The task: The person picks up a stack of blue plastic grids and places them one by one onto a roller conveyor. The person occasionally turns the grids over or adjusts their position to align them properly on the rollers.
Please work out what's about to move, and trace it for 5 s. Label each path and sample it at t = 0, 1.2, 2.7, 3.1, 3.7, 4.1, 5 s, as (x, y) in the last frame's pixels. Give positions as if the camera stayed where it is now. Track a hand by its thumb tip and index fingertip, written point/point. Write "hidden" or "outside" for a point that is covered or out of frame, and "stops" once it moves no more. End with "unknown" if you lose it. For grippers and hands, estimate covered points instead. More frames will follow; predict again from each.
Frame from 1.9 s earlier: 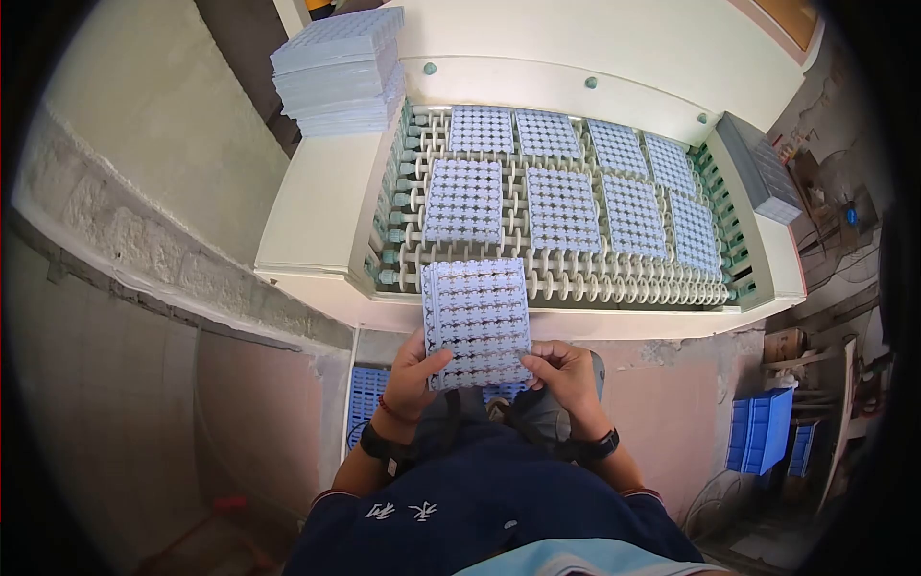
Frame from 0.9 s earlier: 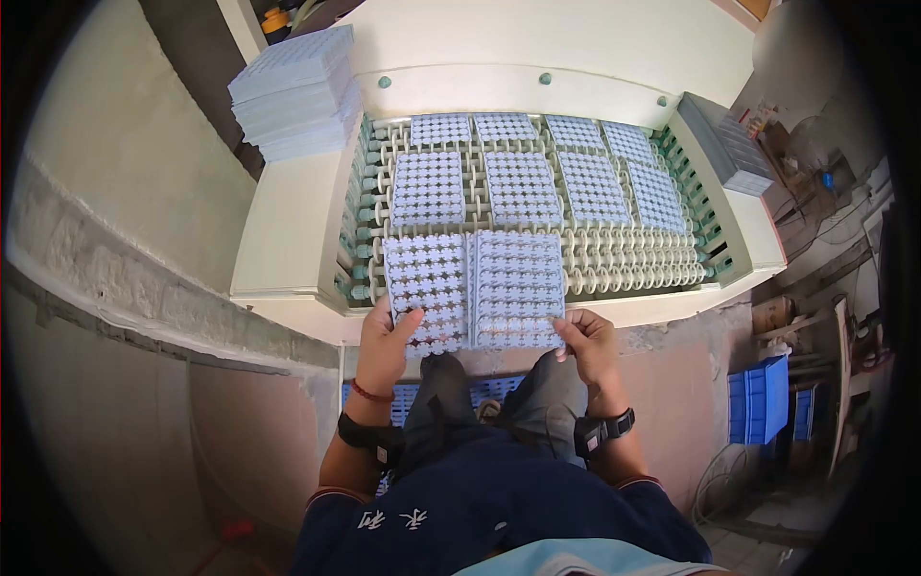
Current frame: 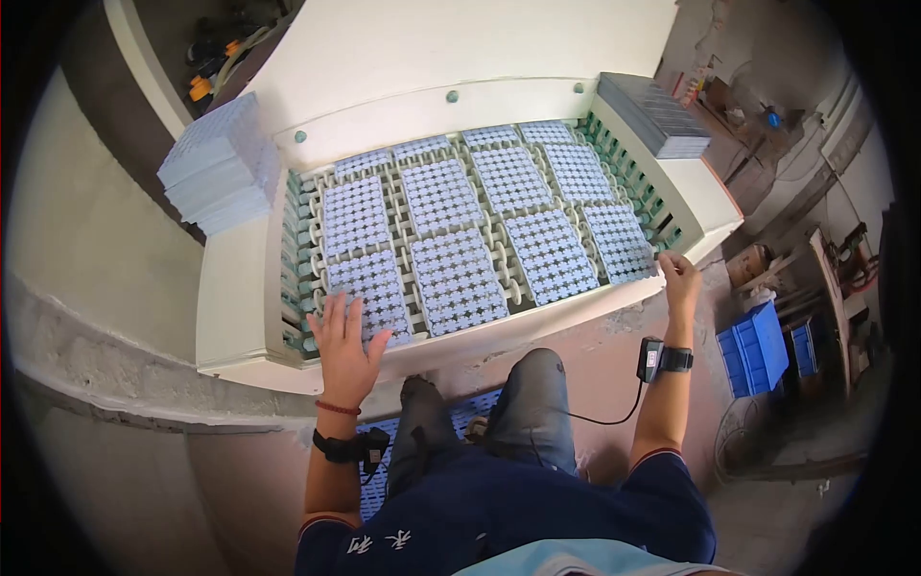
blue plastic grid: (368, 295) (299, 202) stops
blue plastic grid: (620, 242) (507, 147) stops
stack of blue plastic grids: hidden (205, 158) (193, 316) (239, 354) (236, 341) (228, 345) (237, 344)
left hand: (381, 332)/(357, 302) (206, 189)/(165, 155) (174, 366)/(188, 343) (220, 400)/(235, 379) (211, 364)/(233, 359) (228, 403)/(202, 388) (358, 395)/(377, 365)
right hand: (663, 259)/(665, 255) (688, 202)/(699, 203) (682, 208)/(688, 210) (365, 325)/(369, 313) (258, 339)/(291, 358) (254, 325)/(295, 332) (437, 358)/(432, 364)

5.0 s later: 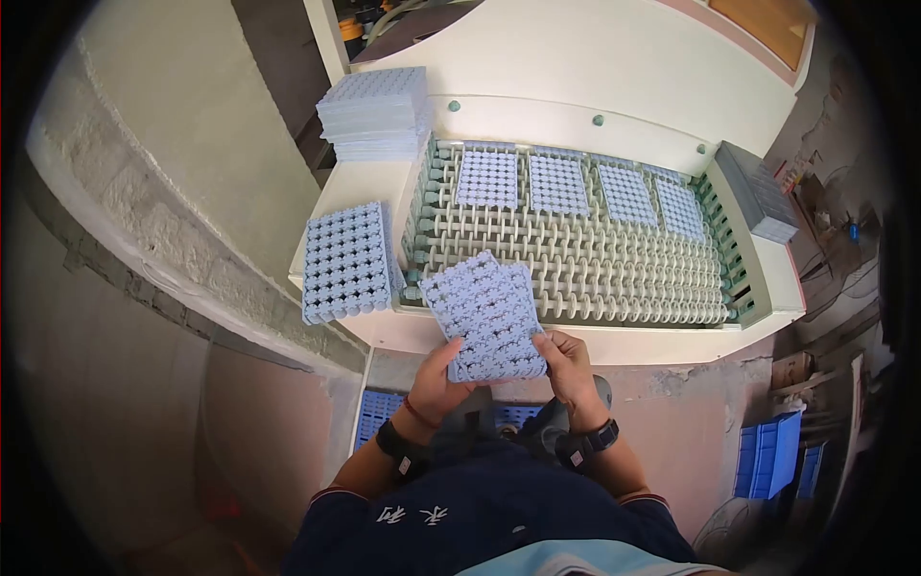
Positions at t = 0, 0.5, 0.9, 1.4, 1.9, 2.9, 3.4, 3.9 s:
blue plastic grid: (497, 324) (532, 271) (490, 224) (498, 193) (498, 193) (498, 193) (498, 193) (480, 176)
blue plastic grid: hidden hidden hidden hidden (550, 220) (575, 210) (564, 193) (551, 163)
blue plastic grid: hidden hidden hidden (470, 257) (584, 216) (681, 198) stops
blue plastic grid: hidden hidden hidden hidden (471, 302) (477, 322) (460, 331) (453, 334)
left hand: (462, 345)/(486, 325) (427, 342)/(447, 327) (409, 352)/(435, 340) (455, 325)/(464, 309) (451, 318)/(458, 303) (453, 339)/(463, 324) (436, 348)/(449, 333) (439, 359)/(441, 343)
right hand: (536, 338)/(527, 343) (576, 311)/(571, 318) (534, 262)/(529, 269) (527, 319)/(529, 323) (612, 243)/(611, 256) (578, 264)/(572, 244) (550, 226)/(559, 219) (484, 227)/(476, 204)

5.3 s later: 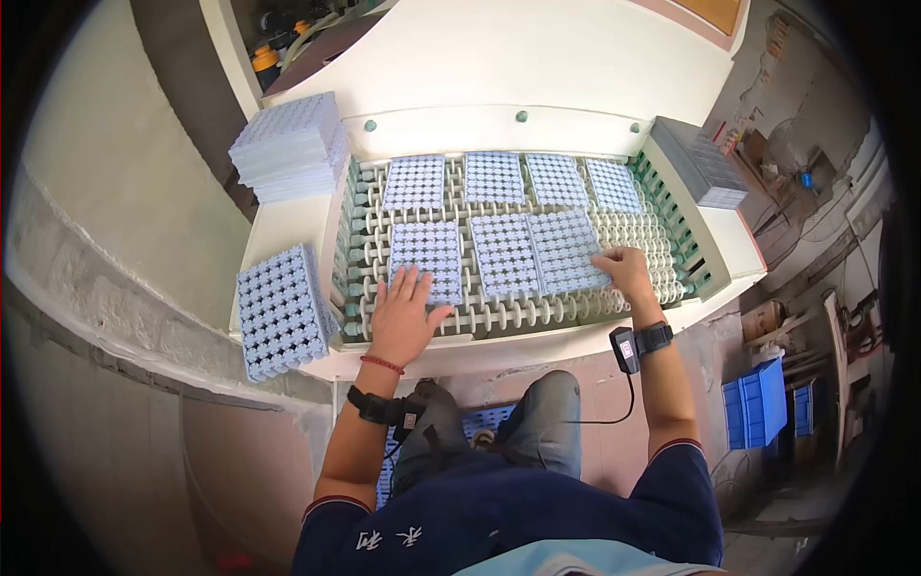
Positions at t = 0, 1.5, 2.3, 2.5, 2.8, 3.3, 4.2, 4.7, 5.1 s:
blue plastic grid: (426, 262) (415, 198) stops
blue plastic grid: (567, 251) (599, 171) stops
blue plastic grid: hidden (273, 313) (406, 357) (411, 358) (500, 284) (414, 253) stops
blue plastic grid: hidden hidden hidden hidden hidden hidden (570, 256) (557, 195) (557, 195)
blue plastic grid: hidden hidden hidden hidden (371, 365) (372, 351) (595, 255) (643, 246) (629, 226)
left hand: (446, 309)/(424, 276) (289, 380)/(243, 363) (393, 375)/(419, 358) (397, 382)/(412, 360) (367, 402)/(386, 366) (379, 387)/(384, 356) (391, 383)/(392, 357) (395, 383)/(401, 359) (401, 384)/(405, 357)
right hand: (596, 256)/(598, 259) (315, 297)/(324, 297) (478, 360)/(473, 353) (476, 360)/(477, 363) (553, 307)/(549, 318) (469, 309)/(470, 320) (623, 265)/(629, 268) (673, 266)/(668, 266) (486, 329)/(484, 327)

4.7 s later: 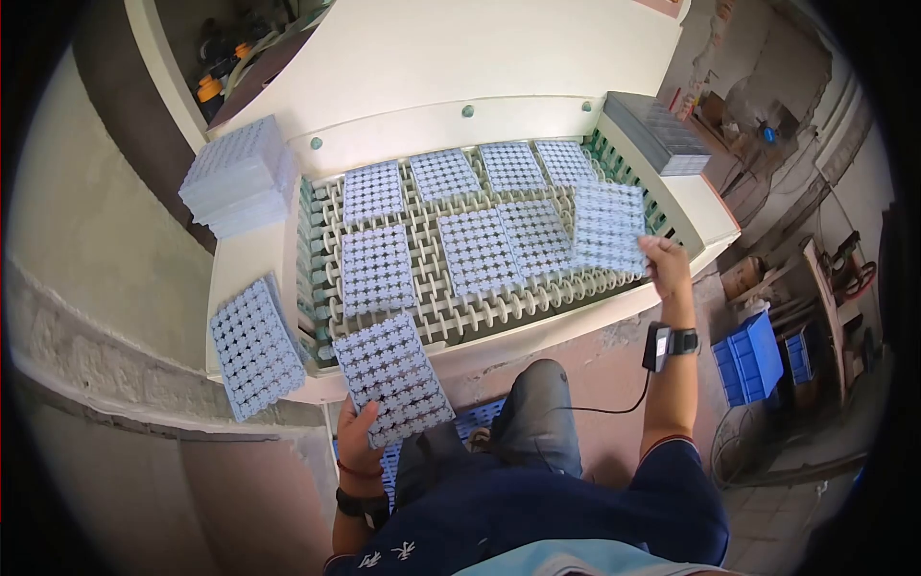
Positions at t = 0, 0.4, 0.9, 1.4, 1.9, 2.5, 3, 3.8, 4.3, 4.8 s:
blue plastic grid: (478, 252) (478, 252) (453, 230) (446, 197) stops
blue plastic grid: (607, 228) (573, 171) stops
blue plastic grid: hidden (404, 357) (384, 370) (409, 341) (392, 322) (385, 287) stops
blue plastic grid: hidden hidden hidden hidden hidden hidden (549, 263) (559, 238) stops
blue plastic grid: hidden hidden hidden hidden (374, 397) (429, 325) (573, 255) (629, 235) stops
blue plastic grid: hidden hidden hidden hidden hidden hidden (379, 378) (398, 385) (432, 381) (440, 377)
left hand: (374, 403)/(377, 378) (380, 403)/(380, 376) (376, 412)/(374, 385) (378, 404)/(378, 375) (353, 432)/(362, 398) (370, 399)/(370, 369) (366, 405)/(366, 380) (380, 413)/(382, 388) (397, 426)/(415, 399) (408, 432)/(423, 411)
right hand: (642, 242)/(637, 242) (456, 336)/(455, 333) (441, 279)/(444, 255) (464, 358)/(465, 365) (444, 346)/(442, 352) (480, 325)/(481, 329) (607, 258)/(612, 257) (477, 387)/(466, 382) (480, 410)/(476, 409) (492, 404)/(485, 404)

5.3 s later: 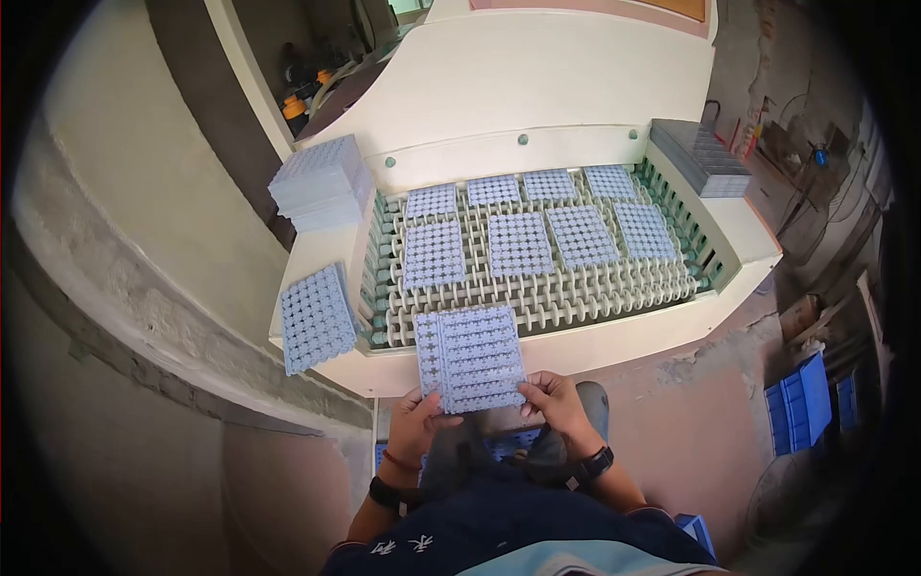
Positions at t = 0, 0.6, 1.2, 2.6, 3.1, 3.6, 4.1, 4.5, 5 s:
blue plastic grid: (449, 360) (433, 324) (432, 255) stops
blue plastic grid: hidden (507, 313) (496, 238) stops
blue plastic grid: (481, 359) (561, 311) (578, 286) (557, 240) stops
blue plastic grid: hidden hidden hidden (441, 293) (511, 297) (491, 334) (480, 337) (601, 239) (606, 221)
bunch of blue plastic grids: hidden hidden hidden (395, 318) (440, 313) (479, 347) (478, 350) (462, 344) (456, 355)
left hand: (436, 395)/(446, 383) (404, 365)/(420, 360) (312, 382)/(314, 371) (401, 363)/(404, 346) (464, 355)/(470, 337) (430, 344)/(472, 338) (453, 370)/(476, 346) (450, 381)/(456, 347) (446, 390)/(447, 361)
right hand: (522, 386)/(519, 390) (607, 329)/(602, 337) (606, 320)/(606, 324) (500, 303)/(496, 316) (559, 323)/(548, 330) (536, 352)/(525, 360) (530, 359)/(531, 351) (642, 262)/(640, 267) (566, 309)/(570, 304)

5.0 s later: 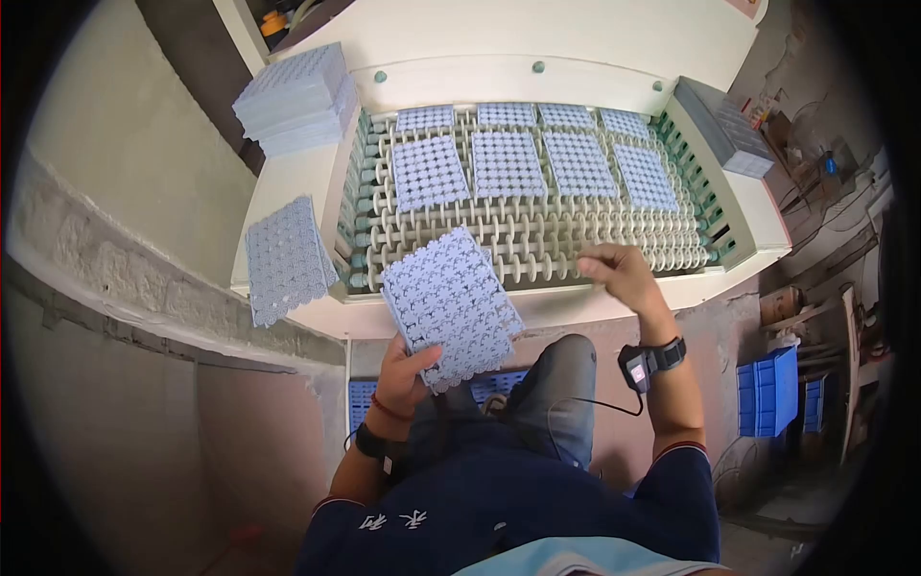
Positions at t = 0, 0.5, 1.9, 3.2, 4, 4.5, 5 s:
blue plastic grid: hidden (453, 288) (405, 196) stops
blue plastic grid: hidden hidden (504, 215) (502, 177) stops
blue plastic grid: hidden hidden hidden (512, 302) (456, 318) (518, 275) (507, 247)
bunch of blue plastic grids: (450, 308) (442, 308) (408, 312) (441, 325) (425, 326) (409, 354) (405, 342)
left hand: (438, 351)/(439, 314) (447, 349)/(439, 310) (398, 339)/(399, 310) (425, 353)/(441, 321) (420, 341)/(421, 314) (373, 386)/(380, 348) (375, 378)/(377, 345)
right hand: (581, 265)/(582, 259) (525, 314)/(523, 312) (549, 237)/(551, 242) (566, 322)/(561, 322) (509, 344)/(512, 341) (558, 305)/(556, 306) (545, 265)/(544, 268)

